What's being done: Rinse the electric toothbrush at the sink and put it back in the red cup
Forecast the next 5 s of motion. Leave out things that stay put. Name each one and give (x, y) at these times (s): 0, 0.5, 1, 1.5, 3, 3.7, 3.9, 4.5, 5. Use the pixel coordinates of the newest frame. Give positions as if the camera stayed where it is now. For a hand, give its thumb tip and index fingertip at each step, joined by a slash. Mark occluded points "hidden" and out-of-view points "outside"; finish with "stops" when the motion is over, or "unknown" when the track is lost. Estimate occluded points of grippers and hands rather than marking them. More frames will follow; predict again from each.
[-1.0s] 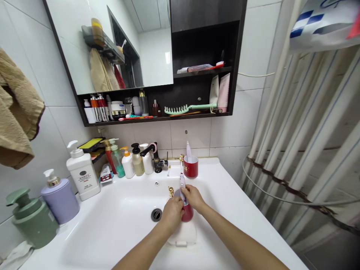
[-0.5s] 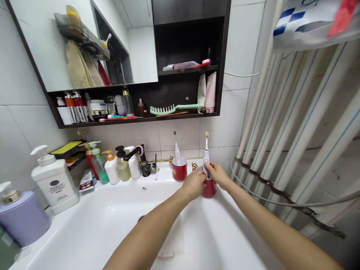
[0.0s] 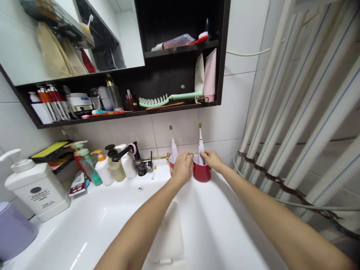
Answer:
red cup with gold handle: (174, 165) (174, 193) (170, 231) (169, 216) stops
pink and blue electric toothbrush: (174, 149) (173, 173) (166, 202) (169, 234) (158, 235) (160, 221) (159, 219) (160, 232) (158, 236)
toothbrush head with grey bristles: (172, 132) (172, 146) (162, 170) (150, 179) (136, 187) (162, 167) (160, 171) stops
toothbrush head with tan bristles: (154, 173) (154, 173) (154, 173) (154, 173) (154, 173) (149, 175) (147, 176) (139, 179) (137, 184)
left hand: (192, 166)/(194, 159) (168, 197)/(174, 194) (160, 235)/(167, 227) (149, 192)/(154, 190) (140, 193)/(140, 194) (161, 173)/(161, 174) (158, 172)/(157, 172) (143, 185)/(143, 187) (145, 189)/(143, 194)
right hand: (200, 152)/(200, 151) (175, 175)/(177, 170) (161, 200)/(161, 201) (155, 220)/(153, 221) (152, 237)/(152, 244) (157, 228)/(154, 223) (157, 228)/(155, 223) (155, 233)/(153, 231) (153, 237)/(152, 239)

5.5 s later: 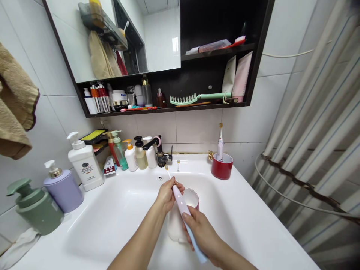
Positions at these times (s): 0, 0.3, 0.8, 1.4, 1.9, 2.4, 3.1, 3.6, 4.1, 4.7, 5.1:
red cup with gold handle: (222, 167) (222, 167) (222, 167) (222, 167) (222, 167) (222, 167) (222, 167) (222, 167) (222, 169) (208, 209) (187, 216)
red cup with gold handle: (191, 201) (191, 201) (191, 201) (191, 201) (194, 205) (200, 166) (197, 164) stops
patterned pink electric toothbrush: (220, 150) (220, 150) (220, 150) (220, 150) (220, 150) (220, 150) (220, 150) (220, 150) (220, 150) (214, 180) (193, 189)
pink and blue electric toothbrush: (186, 217) (187, 214) (187, 216) (189, 183) (192, 180) (193, 165) (195, 147) stops
toothbrush head with yellow bristles: (221, 130) (221, 130) (221, 130) (221, 130) (221, 130) (221, 130) (221, 130) (221, 130) (221, 130) (223, 149) (201, 165)
toothbrush head with tan bristles: (169, 173) (169, 172) (170, 171) (191, 146) (194, 154) (193, 142) (192, 130) stops
left hand: (175, 177)/(176, 183) (176, 178)/(178, 183) (177, 178)/(177, 183) (184, 199)/(185, 193) (190, 202)/(193, 199) (199, 165)/(200, 163) (203, 153)/(182, 128) (186, 139)/(208, 166) (194, 172)/(200, 194) (213, 183)/(207, 168) (194, 190)/(197, 185)
right hand: (183, 211)/(180, 215) (183, 211)/(181, 211) (183, 210)/(180, 214) (186, 177)/(187, 180) (188, 177)/(188, 184) unknown

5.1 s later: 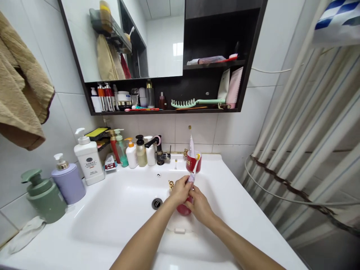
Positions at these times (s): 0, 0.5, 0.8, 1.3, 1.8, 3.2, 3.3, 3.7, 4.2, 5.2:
red cup with gold handle: (183, 206) (182, 196) (185, 193) stops
patterned pink electric toothbrush: (190, 184) (173, 180) (189, 196) (185, 201) (183, 201) (187, 195) (187, 194) (184, 202) (184, 202) (188, 201)
toothbrush head with yellow bristles: (197, 162) (154, 148) (175, 159) (170, 166) (166, 168) (175, 162) stops
toothbrush head with grey bristles: (176, 164) (176, 164) (176, 164) (176, 164) (176, 164) hidden hidden (171, 170) (171, 164) (174, 163)
left hand: (191, 183)/(193, 179) (165, 164)/(165, 164) (182, 172)/(181, 174) (174, 171)/(176, 172) (171, 173)/(172, 173) (179, 165)/(178, 165) unknown
right hand: (187, 201)/(184, 197) (188, 197)/(185, 193) (187, 194)/(185, 188) (183, 201)/(181, 203) (183, 203)/(181, 204) (188, 198)/(183, 193) (188, 198)/(184, 194) (185, 204)/(181, 202) (184, 207)/(181, 200) (185, 199)/(181, 196)

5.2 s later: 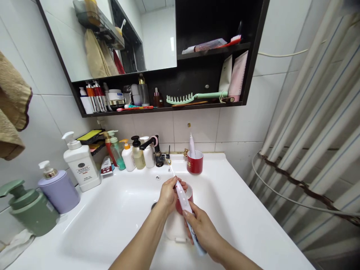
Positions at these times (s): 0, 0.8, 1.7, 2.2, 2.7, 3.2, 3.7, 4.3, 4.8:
red cup with gold handle: (186, 199) (186, 199) (188, 209) (227, 183) (218, 166) stops
red cup with gold handle: (195, 163) (195, 163) (195, 163) (195, 163) (196, 161) (193, 195) (189, 209) (187, 198) (187, 198)
patterned pink electric toothbrush: (187, 211) (187, 211) (183, 187) (225, 158) (218, 149) stops
pink and blue electric toothbrush: (192, 146) (192, 146) (192, 146) (192, 146) (192, 146) (187, 173) (185, 182) (184, 208) (183, 210)
toothbrush head with grey bristles: (171, 167) (170, 167) (184, 159) (226, 133) (219, 129) (222, 130) stops
toothbrush head with tan bristles: (190, 129) (190, 129) (190, 129) (190, 129) (190, 129) (185, 149) (186, 151) (166, 169) (164, 170)
left hand: (178, 177)/(180, 180) (177, 176)/(179, 181) (184, 209)/(188, 208) (223, 181)/(227, 182) (205, 161)/(207, 156) (190, 195)/(193, 192) (184, 202)/(187, 199) (171, 178)/(173, 179) (169, 177)/(171, 179)
right hand: (184, 209)/(179, 205) (184, 209)/(180, 208) (181, 181)/(182, 186) (219, 156)/(220, 162) (217, 148)/(217, 148) (192, 174)/(193, 170) (185, 178)/(184, 175) (182, 208)/(180, 212) (179, 206)/(178, 212)

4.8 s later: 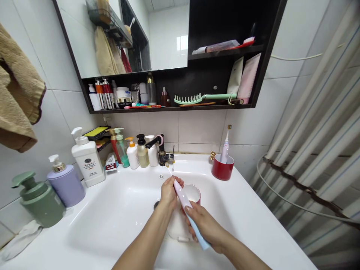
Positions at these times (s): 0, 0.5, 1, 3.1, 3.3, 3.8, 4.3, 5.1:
pink and blue electric toothbrush: (188, 210) (186, 211) (185, 208) (189, 207) (186, 215) (184, 217) (186, 216) (188, 218)
toothbrush head with yellow bristles: (174, 166) (174, 166) (174, 166) (170, 166) (168, 169) (166, 175) (166, 173) (172, 173)
toothbrush head with tan bristles: (170, 170) (170, 171) (168, 171) (180, 166) stops
left hand: (175, 177)/(177, 179) (175, 177)/(176, 179) (173, 177)/(176, 179) (170, 172)/(170, 173) (170, 177)/(170, 177) (172, 179)/(171, 181) (172, 178)/(173, 182) (179, 179)/(179, 184)
right hand: (186, 205)/(184, 212) (185, 207)/(182, 212) (185, 209)/(182, 212) (190, 210)/(185, 208) (186, 217)/(181, 214) (185, 218)/(180, 217) (184, 216)/(181, 214) (187, 209)/(179, 209)

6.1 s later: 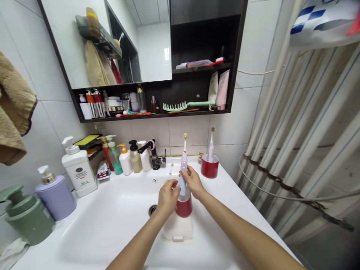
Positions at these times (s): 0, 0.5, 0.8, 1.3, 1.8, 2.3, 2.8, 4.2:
red cup with gold handle: (210, 167) (210, 167) (210, 167) (210, 167) (210, 167) (210, 167) (211, 174) (177, 198)
red cup with gold handle: (183, 205) (185, 202) (189, 170) (190, 165) stops
patterned pink electric toothbrush: (210, 151) (210, 151) (210, 151) (210, 151) (210, 151) (210, 151) (210, 151) (175, 205)
pink and blue electric toothbrush: (183, 175) (183, 180) (188, 153) (187, 149) stops
toothbrush head with yellow bristles: (185, 141) (180, 157) (187, 135) (185, 133) stops
toothbrush head with grey bristles: (213, 134) (213, 134) (213, 134) (213, 134) (213, 134) (213, 134) (213, 134) (159, 169)
left hand: (178, 189)/(178, 183) (183, 198)/(184, 198) (188, 171)/(189, 170) (188, 164)/(189, 157) (197, 152)/(176, 132) (176, 150)/(190, 172) (186, 175)/(187, 186) (166, 176)/(168, 178)
right hand: (181, 170)/(180, 168) (182, 178)/(181, 180) (186, 157)/(186, 156) (189, 149)/(191, 146) (199, 152)/(211, 129) (201, 150)/(200, 166) (210, 171)/(211, 172) (176, 208)/(175, 212)

